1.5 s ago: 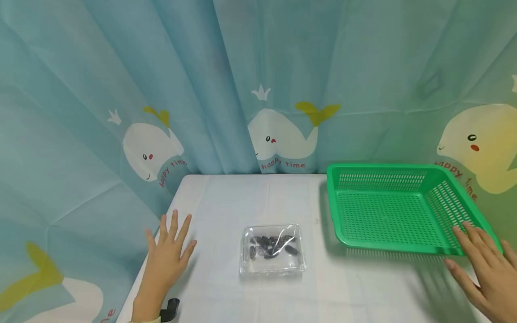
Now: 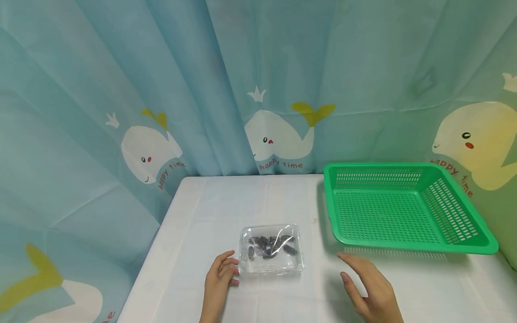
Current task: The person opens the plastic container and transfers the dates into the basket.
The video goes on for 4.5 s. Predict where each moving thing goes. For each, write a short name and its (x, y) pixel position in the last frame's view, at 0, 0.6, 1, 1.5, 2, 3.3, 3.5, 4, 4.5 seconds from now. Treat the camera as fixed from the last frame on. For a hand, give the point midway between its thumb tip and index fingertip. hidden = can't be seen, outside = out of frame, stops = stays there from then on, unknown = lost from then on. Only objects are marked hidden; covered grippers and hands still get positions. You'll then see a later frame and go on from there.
right hand: (343, 268) (297, 267) (268, 271) (252, 269) (242, 268) (238, 267) stops

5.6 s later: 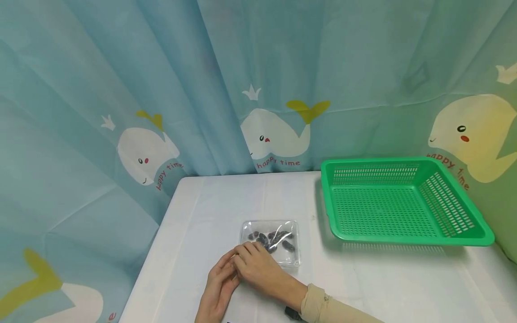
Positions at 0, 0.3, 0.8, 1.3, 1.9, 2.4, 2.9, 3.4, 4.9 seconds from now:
clear plastic clamshell container: (270, 244) (270, 244) (270, 244) (270, 244) (269, 243) (269, 243) (267, 242) (263, 235) (256, 230)
left hand: (235, 258) (236, 257) (236, 256) (237, 257) (237, 256) (238, 257) (236, 255) (232, 247) (229, 241)
right hand: (236, 265) (235, 265) (249, 267) (273, 269) (291, 265) (296, 266) (297, 266) (288, 258) (280, 242)

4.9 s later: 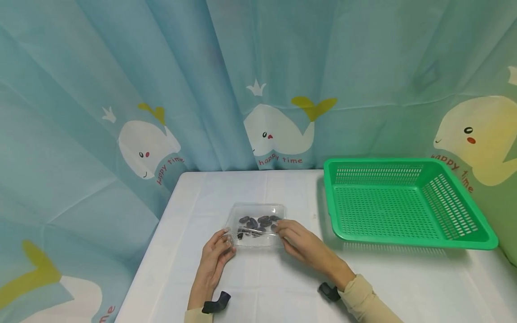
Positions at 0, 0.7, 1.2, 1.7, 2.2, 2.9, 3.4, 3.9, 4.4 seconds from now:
right hand: (281, 240) (282, 208) (281, 186) (284, 183) (285, 191) (283, 198) (284, 196) (275, 209) (265, 224)

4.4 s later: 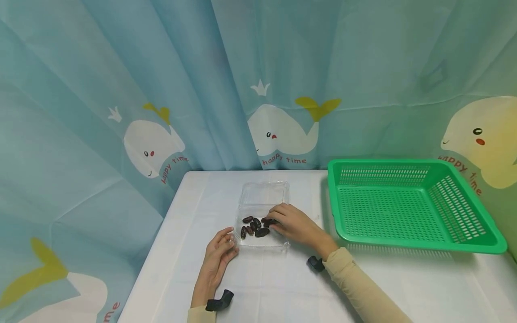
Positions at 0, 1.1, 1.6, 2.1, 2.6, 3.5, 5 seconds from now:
dark brown date: (262, 232) (261, 233) (259, 232) (257, 228) (258, 222) (304, 183) (341, 189)
right hand: (268, 224) (258, 238) (258, 237) (254, 232) (257, 221) (305, 179) (342, 187)

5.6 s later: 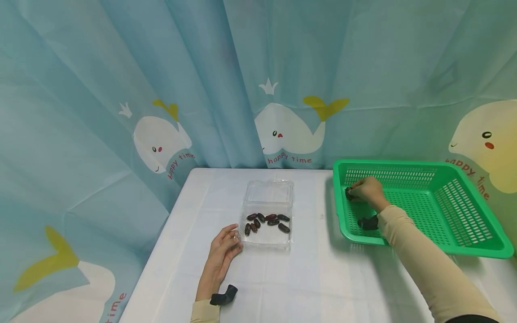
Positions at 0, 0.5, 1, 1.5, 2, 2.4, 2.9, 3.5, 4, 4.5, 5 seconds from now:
dark brown date: (284, 228) (284, 228) (284, 228) (284, 228) (284, 228) (284, 228) hidden hidden hidden (271, 222) (275, 210)
right hand: (351, 191) (351, 188) (336, 173) (309, 185) (289, 207) (280, 224) (280, 229) (278, 226) (278, 229) (271, 225) (274, 207)

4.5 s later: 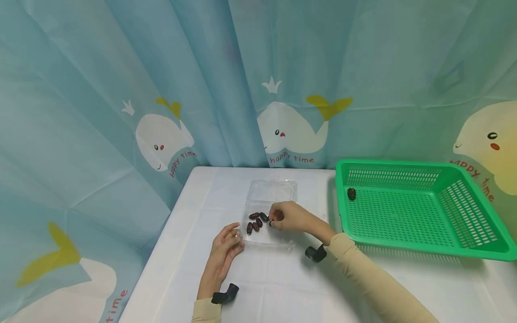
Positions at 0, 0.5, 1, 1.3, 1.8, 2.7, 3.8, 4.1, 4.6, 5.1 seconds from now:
dark brown date: (272, 222) (277, 209) (287, 200) (307, 186) (341, 178) (364, 186) (362, 194) stops
right hand: (273, 225) (276, 206) (288, 195) (308, 182) (342, 173) (365, 181) (365, 191) (365, 191) (365, 182) (347, 174)

